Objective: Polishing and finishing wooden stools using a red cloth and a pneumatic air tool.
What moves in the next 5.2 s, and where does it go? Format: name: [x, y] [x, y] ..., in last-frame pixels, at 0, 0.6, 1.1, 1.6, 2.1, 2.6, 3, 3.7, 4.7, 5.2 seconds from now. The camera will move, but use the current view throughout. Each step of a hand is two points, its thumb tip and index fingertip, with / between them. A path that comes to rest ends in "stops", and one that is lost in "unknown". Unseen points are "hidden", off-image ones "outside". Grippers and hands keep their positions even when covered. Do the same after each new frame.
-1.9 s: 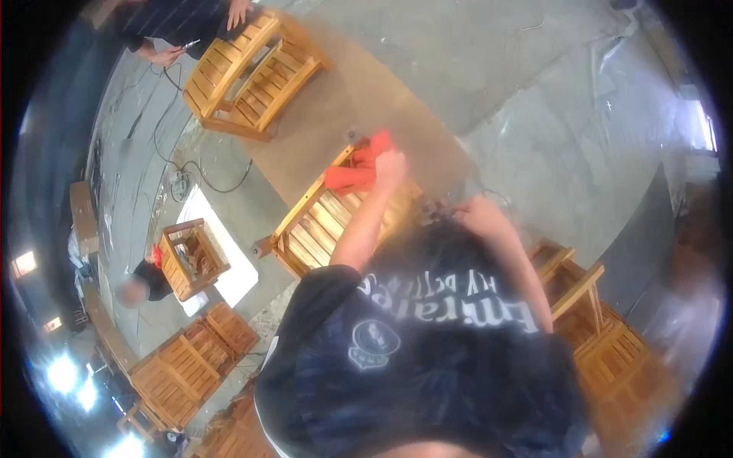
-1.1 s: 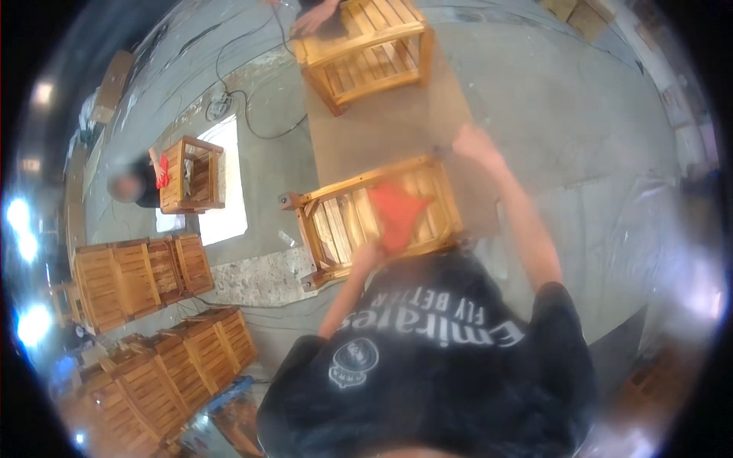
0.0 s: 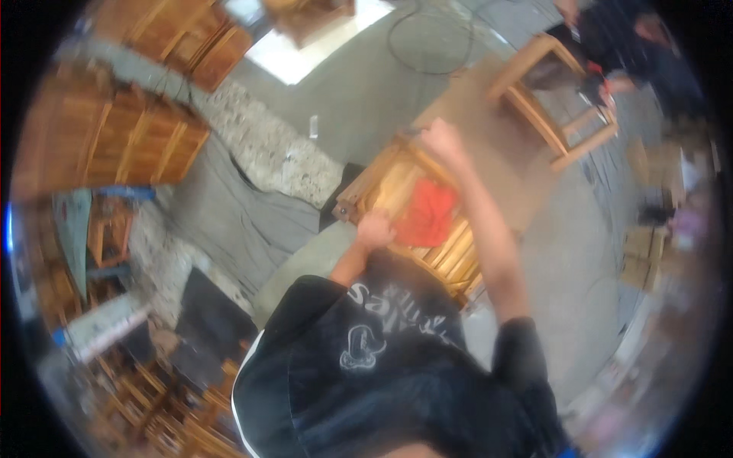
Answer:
red cloth: [427, 214] [426, 209] [404, 196] [384, 258] [305, 267] [431, 266] [445, 259] [387, 217] [382, 214] [412, 242]
pneumatic air tool with hose: [417, 133] [416, 229] [474, 324] [438, 318] [431, 315] [422, 337] [417, 363] [403, 333] [403, 333] [400, 341]
left hand: [391, 227]/[386, 224] [392, 229]/[390, 224] [371, 194]/[375, 195] [371, 283]/[362, 270] [312, 263]/[311, 264] [441, 302]/[443, 297] [442, 288]/[447, 282] [383, 238]/[385, 234] [374, 233]/[380, 227] [426, 270]/[430, 267]
right hand: [424, 134]/[426, 134] [420, 234]/[417, 228] [484, 335]/[483, 329] [440, 319]/[433, 321] [436, 312]/[431, 313] [423, 335]/[417, 335] [410, 370]/[410, 363] [397, 342]/[397, 335] [400, 342]/[402, 335] [396, 350]/[401, 342]

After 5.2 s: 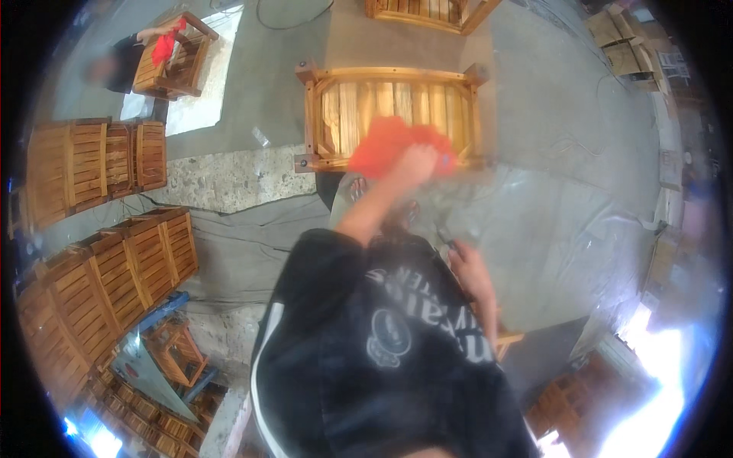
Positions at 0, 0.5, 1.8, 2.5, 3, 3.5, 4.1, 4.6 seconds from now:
red cloth: [396, 148] [332, 149] [308, 175] [339, 185] [349, 189] [346, 189] [374, 193] [369, 174]
pneumatic air tool with hose: [449, 243] [459, 187] [378, 188] [431, 207] [419, 179] [392, 147] [378, 159] [465, 135]
left hand: [428, 163]/[430, 158] [351, 173]/[353, 158] [345, 175]/[337, 157] [330, 175]/[326, 172] [331, 177]/[327, 176] [332, 167]/[331, 172] [371, 155]/[384, 162] [358, 157]/[364, 159]
right hand: [450, 254]/[452, 243] [455, 192]/[454, 183] [381, 196]/[383, 187] [436, 215]/[434, 199] [421, 181]/[420, 173] [402, 146]/[407, 151] [377, 178]/[378, 171] [465, 153]/[465, 145]

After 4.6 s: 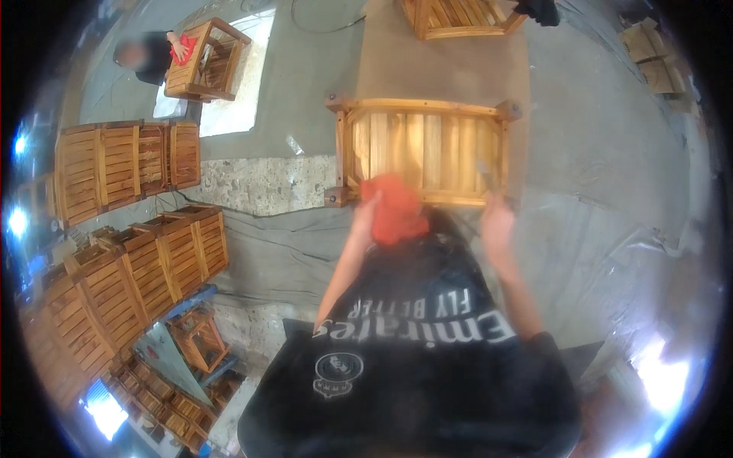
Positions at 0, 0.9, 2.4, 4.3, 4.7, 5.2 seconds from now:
red cloth: [393, 210] [351, 235] [367, 164] [348, 166] stops
pneumatic air tool with hose: [488, 180] [449, 163] [492, 157] [389, 128] [381, 134] [392, 128]
left hand: [383, 194]/[390, 193] [342, 228]/[345, 227] [368, 178]/[370, 167] [379, 174]/[381, 169] stops
right hand: [486, 199]/[487, 189] [441, 176]/[446, 176] [480, 159]/[480, 165] [380, 132]/[379, 141] [382, 132]/[381, 140] [388, 129]/[388, 140]

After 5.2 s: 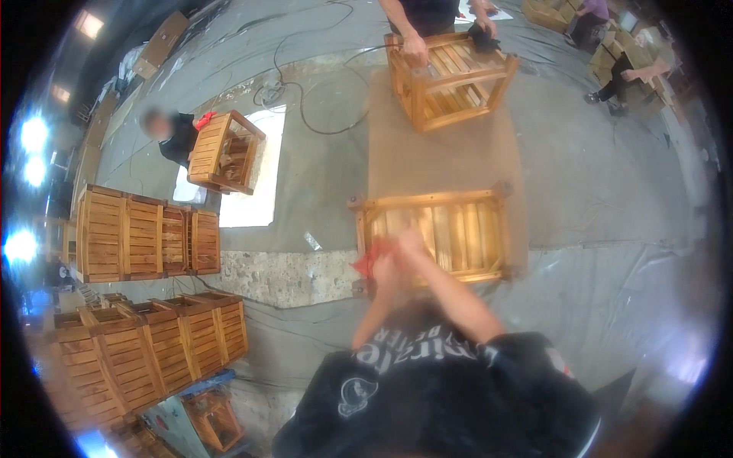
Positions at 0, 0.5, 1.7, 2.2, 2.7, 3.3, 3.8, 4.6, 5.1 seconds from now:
red cloth: [373, 256] [371, 258] [381, 239] [407, 246] [456, 231] [379, 234] [467, 233] [428, 259] [421, 259]
pneumatic air tool with hose: [407, 222] [403, 223] [472, 241] [491, 284] [500, 285] [497, 287] [515, 306] [504, 244] [499, 231]
left hand: [398, 262]/[400, 257] [396, 262]/[399, 256] [387, 249]/[383, 242] [402, 217]/[398, 219] [475, 220]/[475, 215] [387, 225]/[384, 218] [488, 218]/[484, 222] [452, 268]/[445, 262] [447, 264]/[440, 258]
right hand: [403, 224]/[404, 234] [401, 226]/[402, 235] [467, 244]/[469, 252] [490, 297]/[489, 308] [498, 303]/[497, 314] [499, 302]/[497, 311] [516, 321]/[513, 330] [505, 251]/[507, 238] [501, 238]/[507, 227]

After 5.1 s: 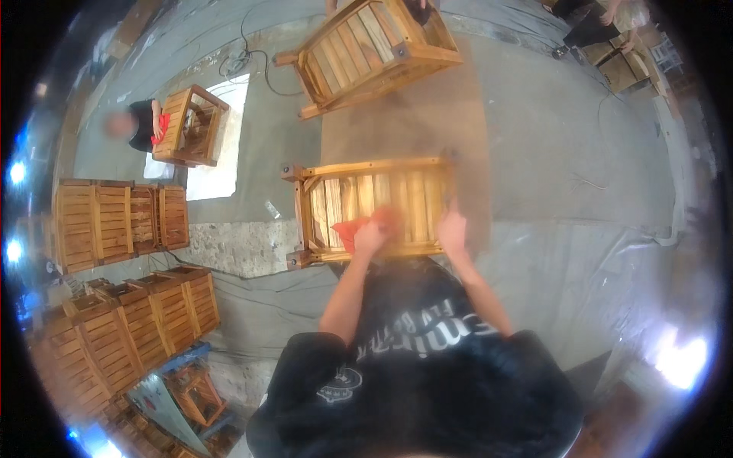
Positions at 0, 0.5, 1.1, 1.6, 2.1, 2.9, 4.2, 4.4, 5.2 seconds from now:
red cloth: [364, 229] [416, 191] [415, 214] [418, 228] [353, 235] [299, 225] [293, 238] [291, 238] [299, 213]
pneumatic air tool with hose: [447, 203] [459, 240] [478, 264] [469, 261] [440, 255] [382, 246] [332, 186] [327, 187] [357, 205]
left hand: [392, 235]/[385, 228] [442, 181]/[436, 179] [442, 201]/[440, 193] [450, 228]/[443, 228] [396, 244]/[386, 240] [314, 214]/[314, 214] [325, 236]/[324, 226] [324, 233]/[322, 226] [318, 184]/[316, 181]
right hand: [448, 211]/[456, 198] [462, 250]/[466, 233] [480, 275]/[482, 259] [473, 284]/[474, 265] [447, 273]/[447, 252] [393, 253]/[390, 234] [333, 187]/[332, 177] [330, 188]/[329, 179] [361, 211]/[361, 196]

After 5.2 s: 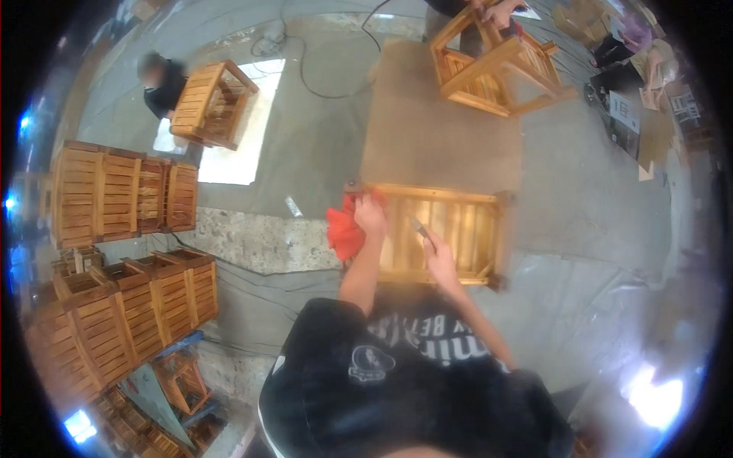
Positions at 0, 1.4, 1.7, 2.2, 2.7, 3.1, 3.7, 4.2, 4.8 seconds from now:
red cloth: [348, 226] [362, 252] [361, 247] [353, 236] [406, 252] [367, 236] [405, 251] [350, 244] [433, 250]
pneumatic air tool with hose: [423, 232] [397, 207] [394, 206] [471, 255] [479, 295] [467, 293] [479, 309] [482, 297] [495, 306]
left hand: [373, 199]/[371, 196] [388, 264]/[383, 265] [383, 247]/[380, 248] [377, 207]/[372, 205] [439, 264]/[436, 264] [392, 270]/[388, 268] [447, 269]/[444, 267] [387, 264]/[386, 261] [459, 275]/[456, 263]
right hand: [426, 240]/[426, 224] [400, 204]/[397, 199] [400, 207]/[396, 203] [483, 269]/[481, 258] [488, 308]/[486, 296] [478, 305]/[477, 293] [489, 322]/[489, 311] [490, 309]/[490, 300] [501, 312]/[502, 304]

